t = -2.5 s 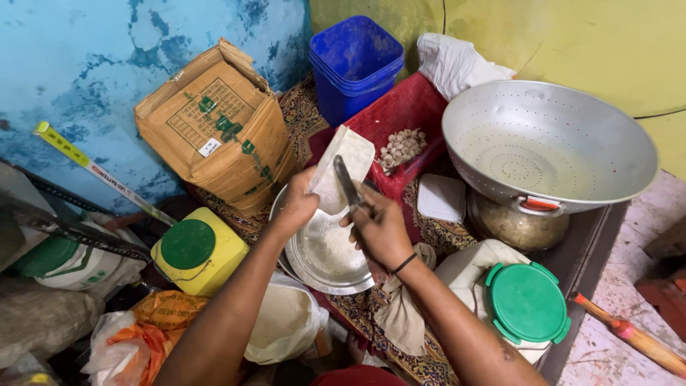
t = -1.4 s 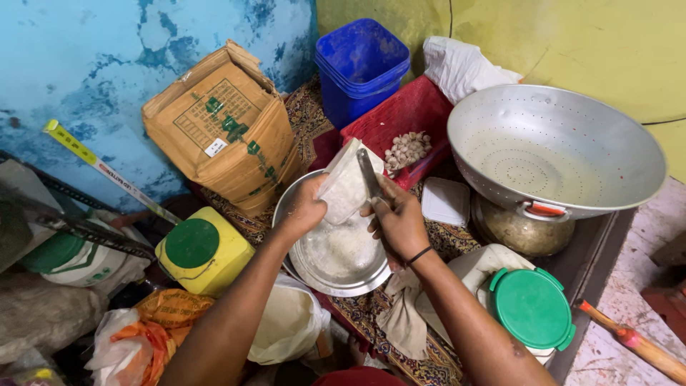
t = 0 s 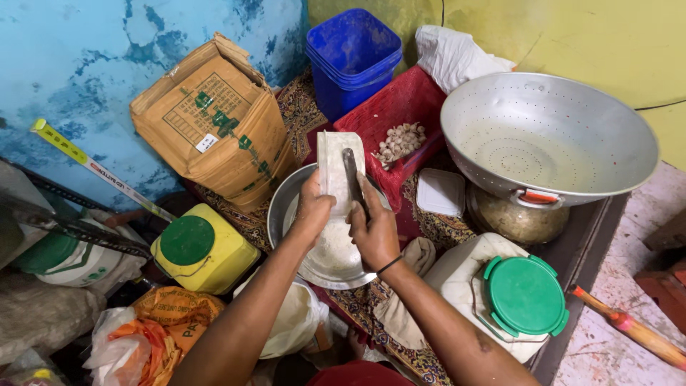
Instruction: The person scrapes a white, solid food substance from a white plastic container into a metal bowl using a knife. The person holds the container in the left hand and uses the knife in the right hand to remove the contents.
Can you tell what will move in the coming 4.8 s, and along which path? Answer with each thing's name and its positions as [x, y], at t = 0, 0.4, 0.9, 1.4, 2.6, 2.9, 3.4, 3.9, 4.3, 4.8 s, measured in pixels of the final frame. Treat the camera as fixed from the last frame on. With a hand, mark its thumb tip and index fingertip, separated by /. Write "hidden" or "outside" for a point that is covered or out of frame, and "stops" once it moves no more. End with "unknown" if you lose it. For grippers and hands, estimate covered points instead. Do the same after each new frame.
white plastic container: [339, 169] [341, 168] [335, 183] [327, 185] [329, 190] [330, 189] [334, 187] [330, 182] [315, 186] [312, 184]
metal knife: [355, 182] [343, 189] [362, 184] [354, 192] [348, 194] [330, 207] [334, 200] [332, 194] [328, 188] [319, 204]
left hand: [334, 201]/[338, 169] [337, 194]/[340, 167] [333, 197]/[332, 166] [354, 177]/[329, 163] [309, 165]/[317, 170] [309, 166]/[323, 169] [303, 168]/[322, 166] [317, 183]/[322, 174] [316, 185]/[325, 179] [303, 182]/[305, 173]
right hand: [353, 202]/[361, 170] [348, 211]/[351, 178] [361, 204]/[371, 175] [352, 211]/[361, 185] [352, 213]/[357, 193] [337, 227]/[338, 204] [335, 218]/[337, 194] [340, 215]/[340, 195] [333, 208]/[336, 188] [327, 224]/[328, 203]

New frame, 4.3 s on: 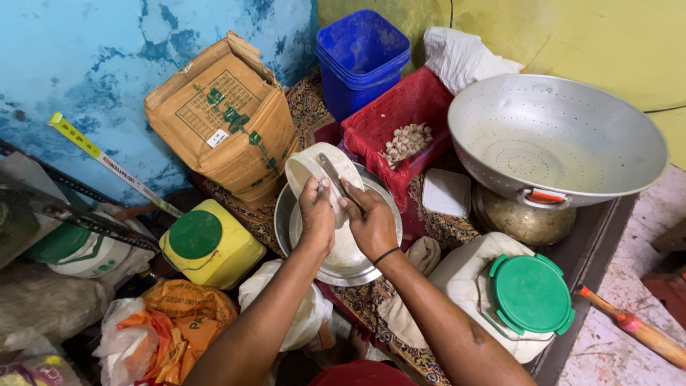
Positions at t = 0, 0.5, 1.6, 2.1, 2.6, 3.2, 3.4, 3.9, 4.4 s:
metal knife: [337, 182] [328, 198] [356, 177] [342, 184] [340, 191] [353, 187] [351, 189] [352, 194] [355, 189]
left hand: [325, 179]/[333, 174] [311, 177]/[313, 168] [310, 173]/[315, 168] [310, 181]/[314, 173] [302, 175]/[305, 169] [304, 179]/[310, 175] [303, 180]/[308, 176] [305, 177]/[310, 172] [321, 172]/[332, 171]
right hand: [341, 202]/[344, 182] [335, 217]/[336, 197] [359, 196]/[364, 177] [348, 204]/[350, 185] [348, 210]/[346, 192] [358, 198]/[360, 202] [357, 199]/[358, 204] [356, 207]/[359, 216] [358, 203]/[361, 212]

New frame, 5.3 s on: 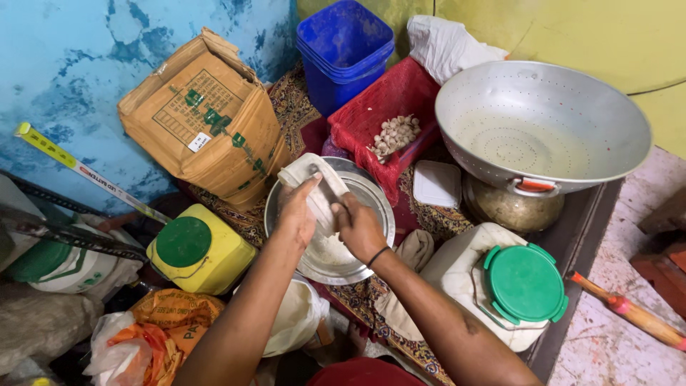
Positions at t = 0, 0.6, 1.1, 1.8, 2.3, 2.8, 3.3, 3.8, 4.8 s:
white plastic container: [315, 190] [313, 192] [316, 189] [315, 187] [316, 182] [316, 192] [312, 188] [311, 186] [326, 172]
metal knife: [332, 195] [337, 192] [318, 204] [341, 185] [322, 197] [344, 185] [338, 189] [330, 206] [336, 195]
left hand: [319, 177]/[312, 164] [327, 180]/[304, 166] [321, 178]/[295, 167] [302, 170]/[315, 165] [292, 166]/[312, 163] [291, 166]/[307, 166] [286, 164]/[300, 164] [282, 166]/[299, 165] [306, 159]/[312, 156]
right hand: [335, 205]/[338, 208] [340, 207]/[344, 211] [325, 219]/[328, 221] [343, 197]/[346, 208] [328, 212]/[330, 217] [346, 196]/[349, 207] [343, 200]/[346, 208] [336, 217]/[338, 223] [343, 211]/[348, 220]

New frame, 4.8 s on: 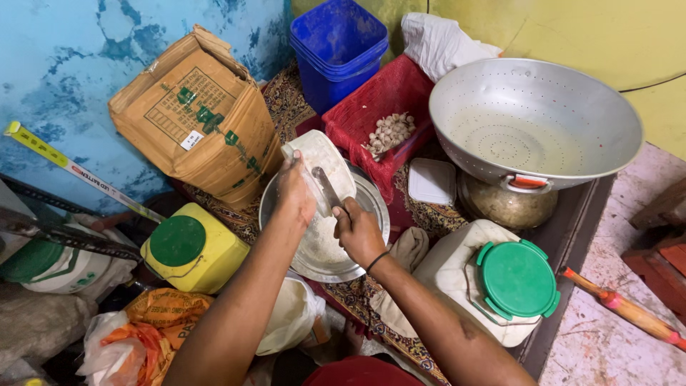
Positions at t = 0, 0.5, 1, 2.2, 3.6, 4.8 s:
metal knife: [329, 193] [342, 166] [332, 194] [336, 177] [328, 176] [340, 165]
right hand: [336, 209]/[341, 218] [346, 180]/[350, 193] [341, 207]/[345, 210] [341, 190]/[345, 198] [335, 188]/[342, 193] [344, 180]/[352, 187]

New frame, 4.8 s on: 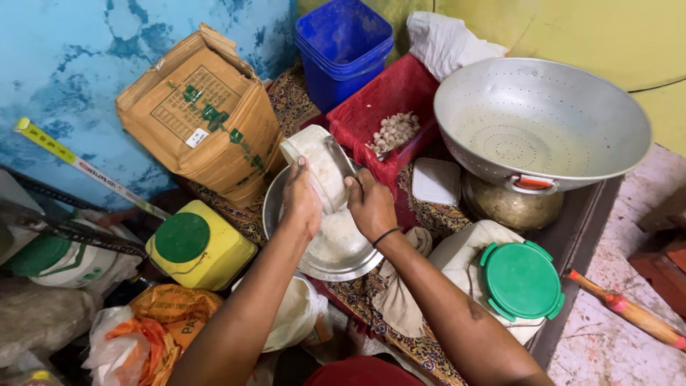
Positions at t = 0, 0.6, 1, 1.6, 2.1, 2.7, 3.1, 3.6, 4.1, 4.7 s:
left hand: [301, 158]/[307, 149] [304, 160]/[309, 150] [305, 163]/[312, 154] [304, 166]/[307, 154] [299, 165]/[306, 157] [304, 165]/[305, 159] [305, 168]/[309, 161] [309, 171]/[308, 166] [308, 174]/[317, 165] [312, 172]/[324, 168]
right hand: [347, 179]/[355, 186] [350, 180]/[357, 189] [352, 181]/[357, 190] [347, 185]/[353, 196] [344, 193]/[348, 200] [350, 183]/[351, 194] [345, 182]/[349, 196] [345, 186]/[348, 199] [344, 183]/[346, 197] [350, 180]/[350, 194]

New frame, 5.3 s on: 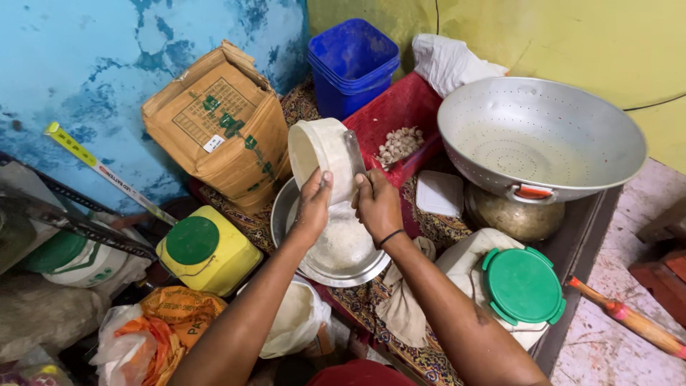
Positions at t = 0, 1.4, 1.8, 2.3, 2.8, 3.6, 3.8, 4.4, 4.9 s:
white plastic container: [324, 160] [334, 167] [336, 170] [332, 177] [321, 178] [324, 171] [337, 175] [327, 174] [320, 173]
metal knife: [356, 160] [364, 150] [367, 161] [355, 178] [364, 188] [355, 168] [364, 163] [360, 176] [361, 181]
left hand: [327, 172]/[338, 166] [325, 176]/[334, 175] [328, 177]/[334, 180] [324, 174]/[330, 178] [296, 152]/[304, 156] [318, 154]/[319, 165] [331, 167]/[329, 174] [321, 164]/[323, 171] [320, 167]/[315, 179]
right hand: [358, 176]/[358, 189] [371, 162]/[375, 173] [346, 190]/[378, 184] [346, 190]/[369, 204] [362, 199]/[363, 173] [367, 196]/[362, 167] [367, 171]/[365, 149] [365, 193]/[363, 169] [362, 196]/[359, 177]

